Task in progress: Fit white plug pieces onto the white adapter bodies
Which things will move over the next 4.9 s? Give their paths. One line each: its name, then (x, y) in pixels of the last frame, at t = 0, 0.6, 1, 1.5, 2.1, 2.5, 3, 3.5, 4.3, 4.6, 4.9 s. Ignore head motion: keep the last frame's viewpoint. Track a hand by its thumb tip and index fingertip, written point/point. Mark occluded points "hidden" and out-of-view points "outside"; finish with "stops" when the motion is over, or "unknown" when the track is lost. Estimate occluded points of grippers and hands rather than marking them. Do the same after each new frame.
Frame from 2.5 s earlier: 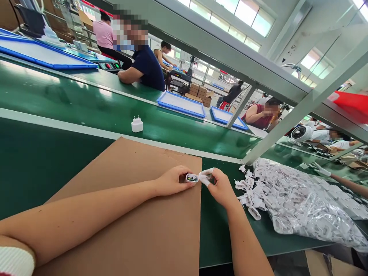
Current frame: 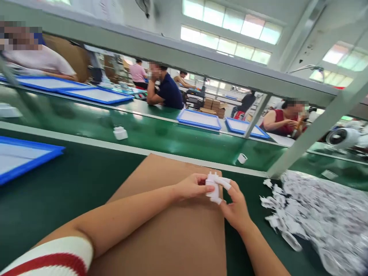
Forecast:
white adapter body: (212, 189) (199, 203) (222, 193) (224, 194) (216, 160) (191, 145) (86, 126) stops
white adapter body: (242, 159) (242, 159) (242, 159) (242, 159) (242, 159) (242, 159) (232, 170) (217, 187) (205, 187) (202, 187) (202, 188)
white two-pin plug piece: (212, 179) (205, 185) (221, 179) (222, 180) (225, 156) (192, 142) (83, 120) stops
white two-pin plug piece: hidden hidden hidden hidden hidden hidden (261, 198) (235, 187) (207, 183) stops
left hand: (218, 188)/(218, 189) (214, 181)/(224, 193) (217, 178)/(231, 191) (214, 179)/(226, 187) (204, 158)/(200, 150) (188, 146)/(181, 136) unknown
right hand: (220, 197)/(216, 180) (220, 199)/(219, 187) (223, 199)/(222, 184) (220, 198)/(219, 182) (262, 194)/(265, 191) (255, 189)/(254, 182) (256, 189)/(252, 181) (227, 189)/(227, 177) (219, 189)/(214, 182) (218, 192)/(207, 185) (221, 193)/(209, 186)

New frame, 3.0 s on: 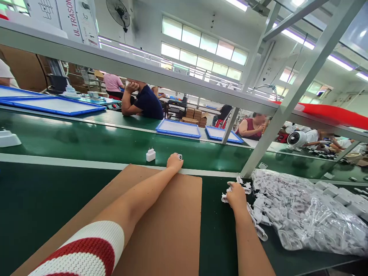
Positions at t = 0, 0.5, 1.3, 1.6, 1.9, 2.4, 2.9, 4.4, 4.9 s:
white adapter body: (188, 174) (184, 189) (169, 191) (164, 191) (162, 192) (165, 194) (167, 160) (107, 153) (107, 153)
white two-pin plug piece: (227, 196) (200, 188) (170, 187) (168, 189) (170, 190) (175, 193) (170, 157) (105, 149) (105, 149)
white two-pin plug piece: hidden hidden hidden hidden hidden hidden (225, 199) (196, 191) (197, 191)
right hand: (230, 190)/(227, 183) (202, 193)/(202, 181) (193, 194)/(188, 188) (193, 198)/(182, 192) (196, 198)/(184, 193) (193, 198)/(186, 192) (228, 202)/(225, 196) (191, 195)/(198, 185) (191, 195)/(198, 185)

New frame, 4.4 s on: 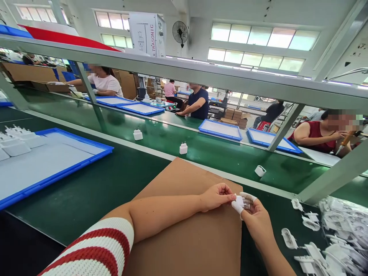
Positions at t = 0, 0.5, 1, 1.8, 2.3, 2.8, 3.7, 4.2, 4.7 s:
white adapter body: (260, 171) (260, 171) (260, 171) (235, 163) (236, 168) (231, 208) (222, 205) (221, 208) (204, 156)
white two-pin plug piece: (239, 201) (240, 201) (238, 197) (251, 197) (250, 198) (242, 200) (230, 205) (227, 202) (205, 153)
left hand: (240, 197)/(232, 196) (240, 207)/(235, 206) (239, 202)/(233, 200) (240, 168)/(231, 161) (234, 171)/(235, 168) (230, 218)/(232, 204) (231, 218)/(225, 214) (230, 217)/(229, 211) (208, 157)/(205, 153)
right hand: (234, 204)/(240, 194) (233, 204)/(241, 194) (237, 205)/(240, 191) (253, 187)/(253, 200) (252, 190)/(251, 199) (240, 205)/(240, 195) (236, 213)/(231, 211) (230, 208)/(231, 197) (234, 204)/(235, 194)

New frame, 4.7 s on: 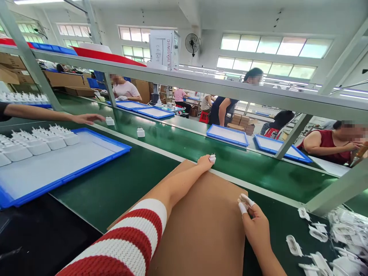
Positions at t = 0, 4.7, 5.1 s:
white two-pin plug piece: hidden (263, 202) (254, 204)
right hand: (240, 205)/(240, 197) (250, 195)/(253, 194) (243, 200)/(245, 200)

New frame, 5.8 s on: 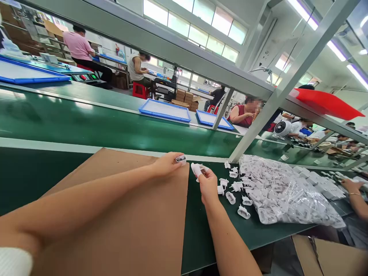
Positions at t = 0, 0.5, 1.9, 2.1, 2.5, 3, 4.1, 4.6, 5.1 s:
white adapter body: (181, 159) (168, 184) (171, 184) (176, 183) (168, 148) (159, 145) (159, 145) hidden hidden
white two-pin plug piece: (196, 169) (170, 180) (173, 180) (178, 179) (169, 144) (160, 139) hidden hidden hidden
left hand: (182, 162)/(185, 159) (178, 189)/(176, 187) (178, 189)/(175, 189) (179, 188)/(178, 184) (171, 148)/(165, 148) (174, 168)/(174, 160) unknown
right hand: (192, 169)/(195, 167) (177, 182)/(172, 177) (180, 186)/(175, 185) (176, 186)/(176, 180) (178, 176)/(180, 165) (178, 176)/(181, 163) (179, 183)/(174, 170) (178, 178)/(173, 173) (178, 178)/(173, 174)

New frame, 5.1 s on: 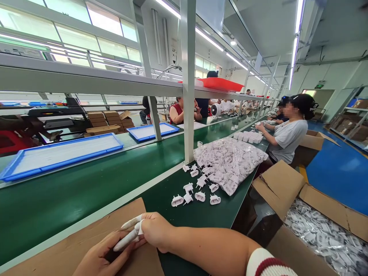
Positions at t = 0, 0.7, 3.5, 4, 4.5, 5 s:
white adapter body: (200, 144) (200, 144) (200, 144) (200, 144) (200, 144) (138, 173)
white two-pin plug piece: hidden hidden (138, 226) (144, 226) (152, 225) (154, 198)
right hand: (128, 230)/(120, 231) (132, 233)/(119, 233) (134, 229)/(126, 224) (144, 238)/(133, 219) (156, 228)/(144, 220) (148, 201)/(149, 194)

